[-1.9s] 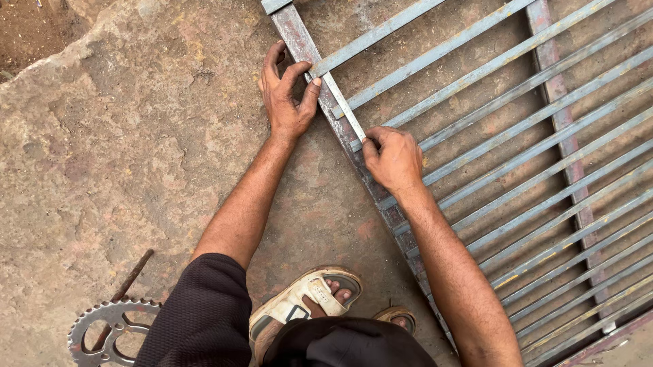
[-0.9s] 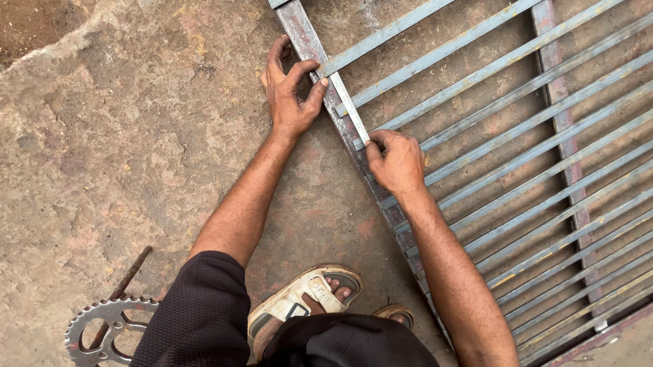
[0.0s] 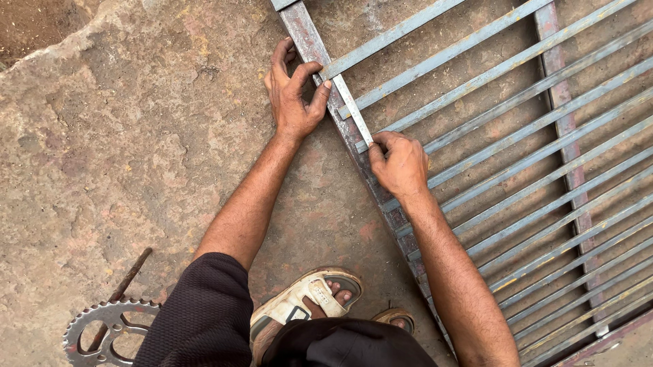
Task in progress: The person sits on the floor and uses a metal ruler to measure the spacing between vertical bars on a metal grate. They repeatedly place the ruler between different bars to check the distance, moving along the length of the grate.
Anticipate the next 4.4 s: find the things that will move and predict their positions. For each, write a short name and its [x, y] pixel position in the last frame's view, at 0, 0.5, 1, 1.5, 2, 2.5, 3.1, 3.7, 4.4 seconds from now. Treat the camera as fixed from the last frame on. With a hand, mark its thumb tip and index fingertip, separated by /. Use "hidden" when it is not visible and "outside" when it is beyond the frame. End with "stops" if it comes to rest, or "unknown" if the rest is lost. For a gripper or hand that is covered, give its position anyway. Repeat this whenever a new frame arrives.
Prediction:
small steel ruler: [363, 131] [363, 131] [501, 200] [518, 220] [512, 204] [490, 198] [344, 83] [337, 76] [311, 25]
flat grey metal bar: [392, 35] [390, 37] outside outside outside outside outside outside outside
left hand: [329, 85]/[319, 69] [328, 86]/[319, 70] [320, 2]/outside outside outside [283, 28]/[270, 3] [298, 25]/[285, 10] [300, 28]/[290, 9] [301, 32]/[291, 11]
right hand: [373, 146]/[373, 140] [373, 146]/[373, 140] [503, 216]/[506, 208] [518, 239]/[520, 232] [515, 225]/[515, 218] [495, 212]/[499, 205] [359, 98]/[358, 91] [347, 88]/[348, 87] [319, 38]/[321, 39]

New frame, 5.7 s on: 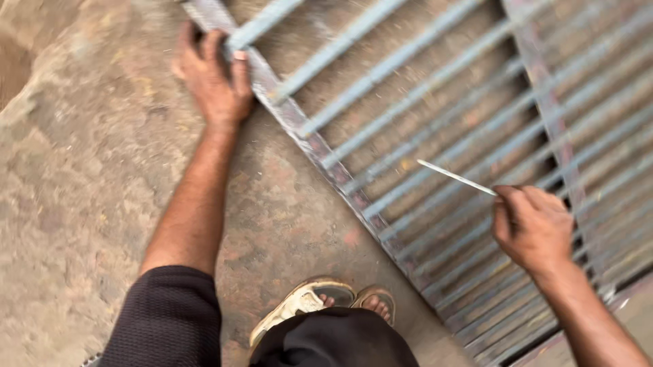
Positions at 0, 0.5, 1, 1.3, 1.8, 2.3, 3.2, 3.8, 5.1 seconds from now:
small steel ruler: [482, 189] [518, 275] [545, 222] [559, 243] [537, 234] [530, 236] [533, 230] [518, 172] [301, 119]
flat grey metal bar: [265, 20] [275, 6] [275, 6] [275, 6] [275, 6] [275, 6] [275, 6] [275, 6] outside
left hand: [241, 51]/[220, 31] [293, 57]/[260, 19] outside outside outside outside outside [240, 81]/[206, 48] [257, 75]/[244, 61]
right hand: [498, 198]/[497, 189] [533, 295]/[535, 281] [559, 237]/[563, 224] [572, 264]/[575, 250] [551, 253]/[551, 242] [545, 258]/[544, 246] [547, 255]/[547, 244] [535, 200]/[541, 201] [309, 128]/[310, 124]

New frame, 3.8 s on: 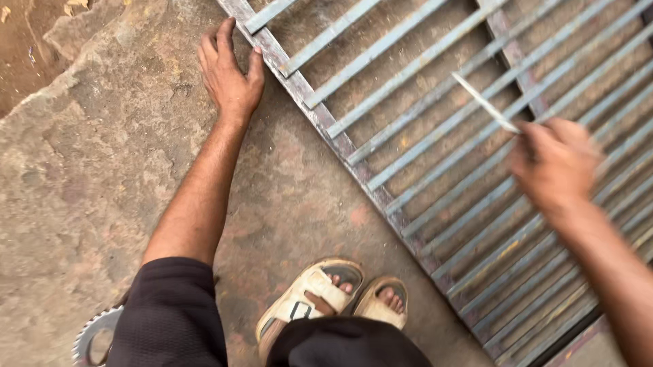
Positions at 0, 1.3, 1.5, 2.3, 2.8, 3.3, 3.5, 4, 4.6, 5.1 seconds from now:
small steel ruler: [502, 119] [305, 91] [306, 90] [300, 86] [300, 86] [301, 86] [302, 87] [306, 84] [262, 33] [357, 45]
flat grey metal bar: [268, 12] outside outside outside outside outside outside outside outside outside
left hand: [254, 53]/[228, 22] [268, 58]/[257, 46] [269, 56]/[258, 43] [266, 50]/[253, 33] [265, 50]/[255, 35] stops
right hand: [521, 143]/[527, 141] [312, 97]/[313, 97] [312, 96]/[314, 95] [306, 92]/[308, 93] [306, 93]/[308, 92] [306, 93]/[309, 93] [307, 93]/[309, 93] [312, 89]/[316, 89] [267, 40]/[273, 42] [367, 52]/[370, 48]

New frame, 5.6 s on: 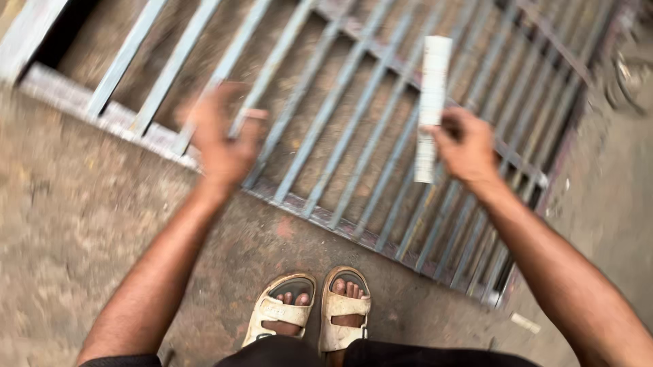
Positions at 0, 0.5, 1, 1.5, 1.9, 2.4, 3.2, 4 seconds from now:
small steel ruler: [432, 110] [392, 50] [466, 213] [483, 207] [503, 190] [481, 195] [469, 198] [492, 195]
left hand: [258, 112]/[237, 85] [492, 79]/[497, 67] [538, 266]/[527, 260] [560, 244]/[553, 240] [552, 259]/[553, 251] [564, 259]/[553, 251] [546, 275]/[549, 267] [565, 223]/[560, 231]
right hand: [429, 128]/[436, 117] [396, 120]/[416, 112] [425, 140]/[423, 126] [421, 139]/[428, 134] [425, 143]/[433, 137] [426, 140]/[432, 134] [425, 144]/[425, 130] [418, 143]/[412, 130]

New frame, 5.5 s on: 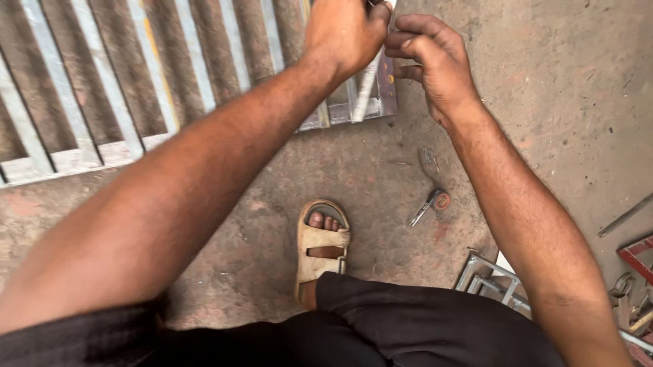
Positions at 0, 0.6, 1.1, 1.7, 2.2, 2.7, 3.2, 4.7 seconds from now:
small steel ruler: [371, 69] [416, 89] [402, 101] stops
left hand: [386, 7]/[378, 6] [358, 129]/[355, 84] [363, 130]/[362, 91] [362, 125]/[361, 89] stops
right hand: [411, 47]/[398, 26] [430, 93]/[421, 89] [418, 101]/[412, 99] [409, 99]/[406, 95] stops

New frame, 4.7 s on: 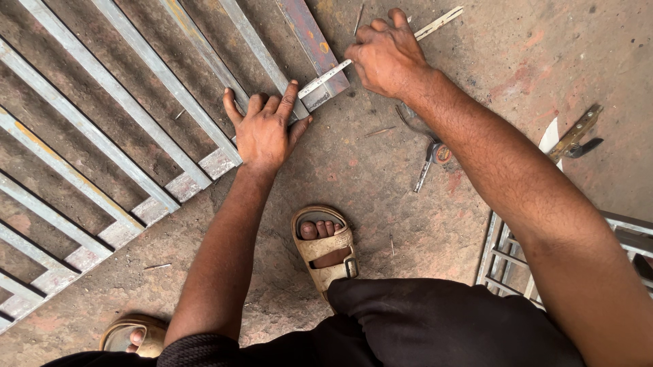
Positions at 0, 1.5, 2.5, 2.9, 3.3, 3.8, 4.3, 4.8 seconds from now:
small steel ruler: [348, 62] [348, 62] [347, 61] [349, 68] [319, 90] stops
left hand: [310, 120]/[293, 81] [310, 120]/[293, 81] [310, 119]/[293, 80] [309, 131]/[270, 77] [280, 148]/[257, 105] stops
right hand: [360, 63]/[354, 58] [362, 63]/[356, 58] [362, 63]/[357, 58] [363, 67]/[357, 63] [332, 92]/[326, 86] [326, 88]/[323, 84] stops

